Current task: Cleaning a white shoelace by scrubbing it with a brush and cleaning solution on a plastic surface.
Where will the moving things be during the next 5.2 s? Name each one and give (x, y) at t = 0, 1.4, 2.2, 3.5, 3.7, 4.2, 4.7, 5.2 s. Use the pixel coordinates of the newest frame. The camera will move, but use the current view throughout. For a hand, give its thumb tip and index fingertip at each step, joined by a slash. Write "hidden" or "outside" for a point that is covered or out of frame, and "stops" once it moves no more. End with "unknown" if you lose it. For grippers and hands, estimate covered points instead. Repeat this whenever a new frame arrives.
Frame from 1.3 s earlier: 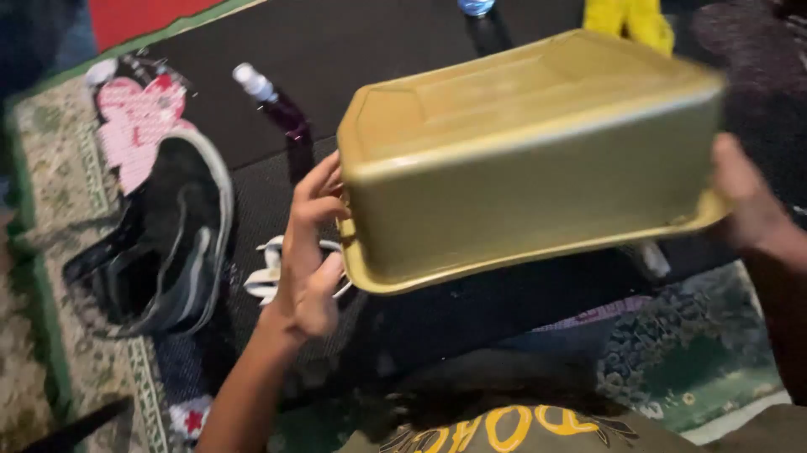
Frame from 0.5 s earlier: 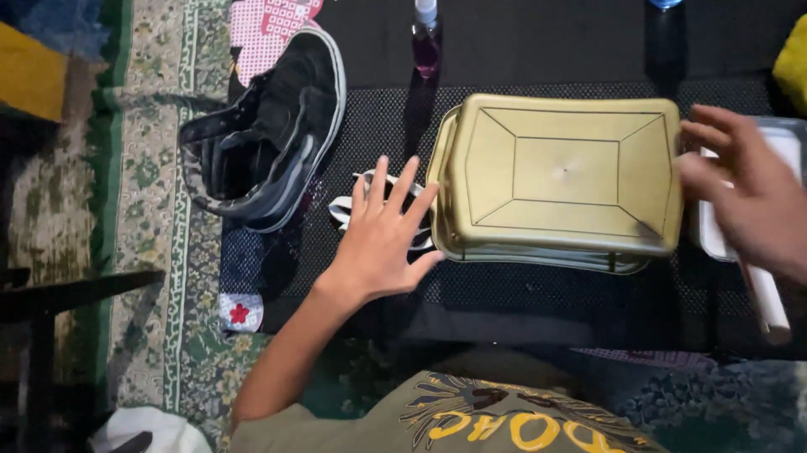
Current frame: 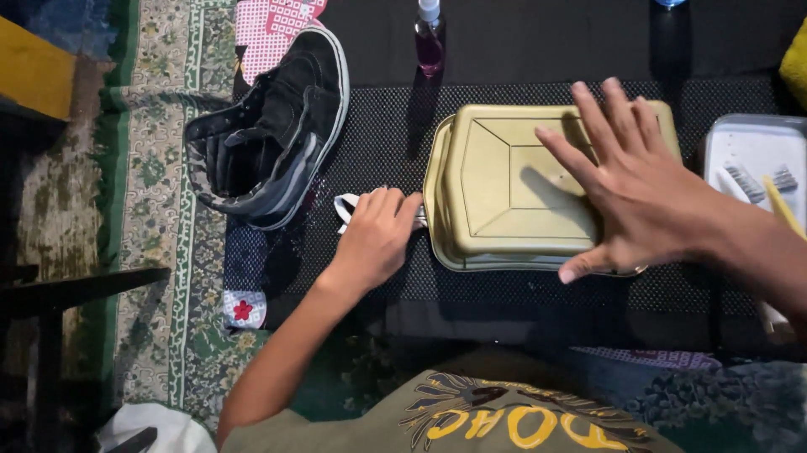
white shoelace: (348, 209) (339, 183) (401, 178) (492, 221) (496, 226) (541, 203) (537, 205) (545, 201)
left hand: (412, 212)/(415, 199) (279, 212)/(295, 221) (476, 201)/(472, 202) (490, 212)/(449, 235) (493, 220)/(461, 237) (522, 227)/(550, 195) (515, 230)/(543, 206) (527, 237)/(531, 216)
right hand: (562, 289)/(539, 124) (428, 213)/(423, 199) (527, 170)/(515, 142) (652, 157)/(652, 170) (623, 164)/(639, 162) (604, 170)/(619, 154) (584, 178)/(624, 155) (586, 181)/(578, 174)

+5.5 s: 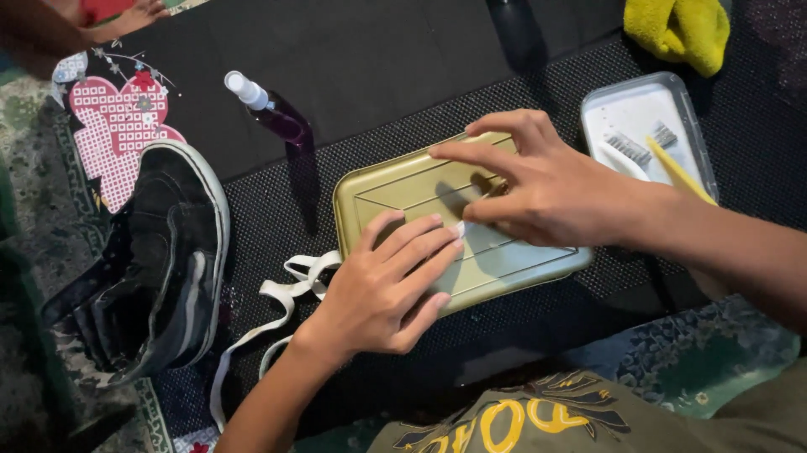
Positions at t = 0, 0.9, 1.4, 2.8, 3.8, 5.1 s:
white shoelace: (460, 232) (477, 220) (479, 218) (451, 240) (429, 256) (436, 251)
white scrub brush with red stripe: (633, 169) (647, 200) (678, 175) (694, 178) (698, 185) (543, 184)
left hand: (448, 295)/(461, 247) (448, 301)/(466, 239) (454, 302)/(469, 231) (438, 306)/(455, 236) (403, 295)/(425, 248) (427, 263)/(388, 170)
right hand: (480, 225)/(477, 217) (654, 221)/(682, 221) (693, 194)/(692, 180) (700, 211)/(709, 169) (700, 218)/(705, 175) (556, 152)/(596, 155)

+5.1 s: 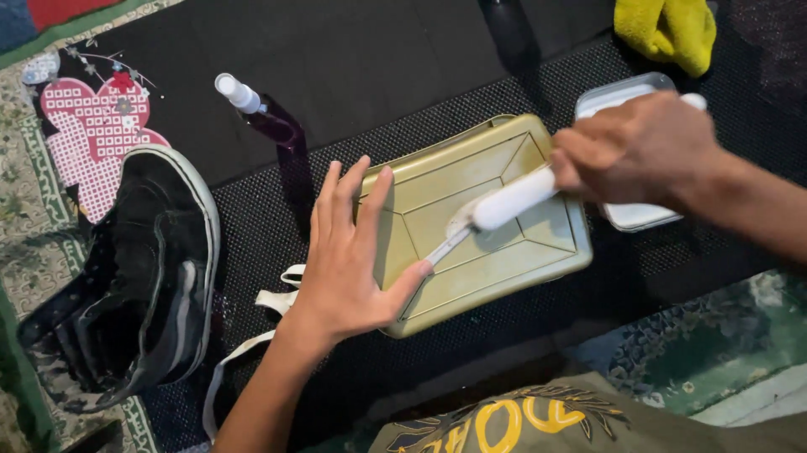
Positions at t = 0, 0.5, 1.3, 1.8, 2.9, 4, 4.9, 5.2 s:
white scrub brush with red stripe: (542, 184) (677, 169) (683, 227) stops
yellow scrub brush: hidden (639, 133) (669, 171) (700, 149) (666, 152) (501, 196) (513, 186) (498, 190)
right hand: (553, 152)/(592, 155) (689, 173)/(719, 185) (674, 183)/(707, 176) (724, 179)/(739, 171) (710, 98)/(741, 159) (521, 157)/(558, 164) (535, 158)/(563, 151) (516, 144)/(553, 153)

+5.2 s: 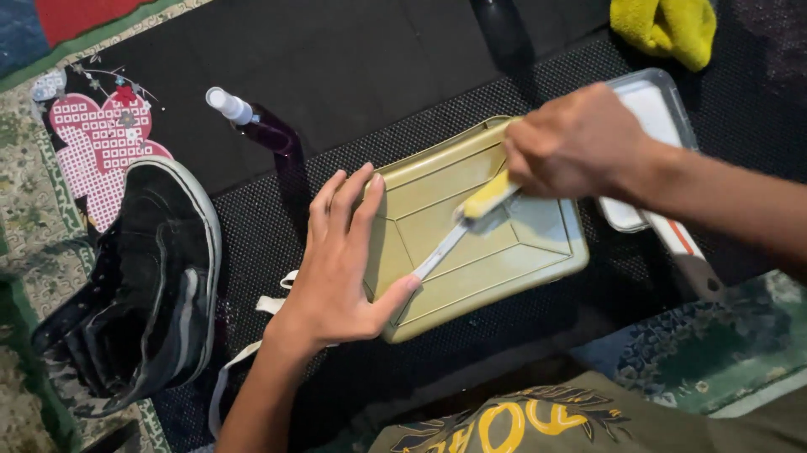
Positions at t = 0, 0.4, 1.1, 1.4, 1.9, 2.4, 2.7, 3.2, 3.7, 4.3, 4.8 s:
yellow scrub brush: (494, 193) (487, 189) (495, 185) (492, 197) (479, 203) (470, 214) (503, 176) (498, 192) (466, 221) (455, 231) (465, 220)
right hand: (510, 146)/(547, 154) (507, 130)/(556, 148) (515, 125)/(559, 141) (510, 149)/(547, 164) (493, 167)/(527, 167) (490, 174)/(521, 180) (525, 127)/(565, 144) (517, 144)/(554, 160) (479, 181)/(513, 187) (465, 193)/(492, 193) (485, 178)/(509, 187)

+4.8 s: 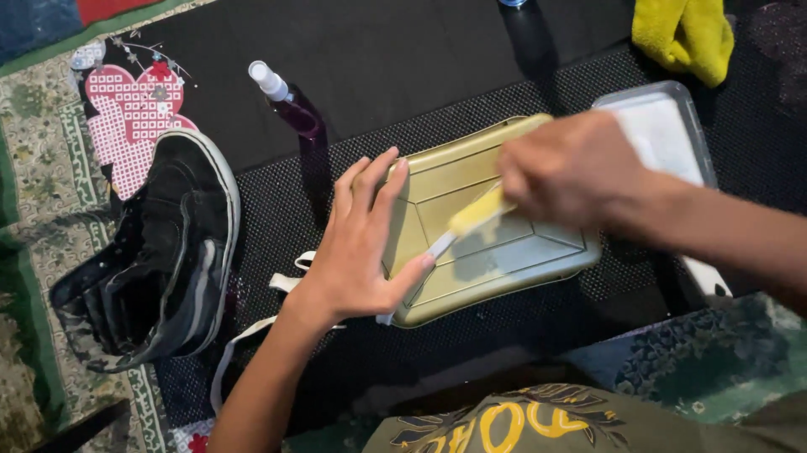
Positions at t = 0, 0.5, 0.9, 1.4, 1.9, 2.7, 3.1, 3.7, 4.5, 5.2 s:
yellow scrub brush: (483, 209) (525, 176) (499, 200) (473, 221) (483, 210) (475, 209) (469, 210) (472, 209) (480, 201) (491, 210)
right hand: (507, 168)/(528, 179) (549, 118)/(593, 142) (523, 158)/(556, 174) (491, 186)/(516, 192) (514, 180)/(517, 177) (494, 178)/(521, 182) (489, 165)/(519, 173) (503, 186)/(506, 181) (502, 182)/(521, 172) (513, 174)/(544, 186)

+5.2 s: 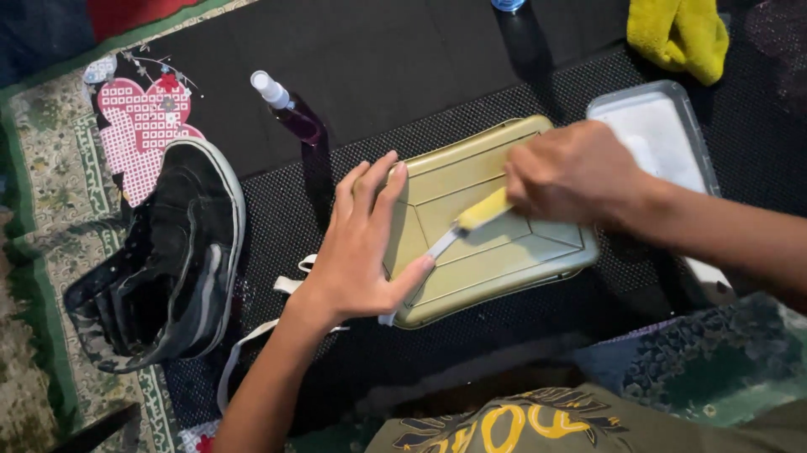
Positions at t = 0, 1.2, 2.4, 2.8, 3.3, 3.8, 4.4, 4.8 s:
white shoelace: (441, 245) (434, 254) (433, 257) (443, 247) (442, 248) (437, 254) (434, 261) (446, 250)
yellow scrub brush: (489, 208) (466, 222) (461, 224) (531, 164) (515, 187) (472, 222) (460, 230) (526, 177)
right hand: (510, 171)/(541, 183) (484, 188)/(509, 189) (481, 200)/(506, 196) (559, 119)/(604, 146) (541, 151)/(573, 167) (497, 193)/(518, 196) (474, 200)/(504, 199) (553, 128)/(598, 149)

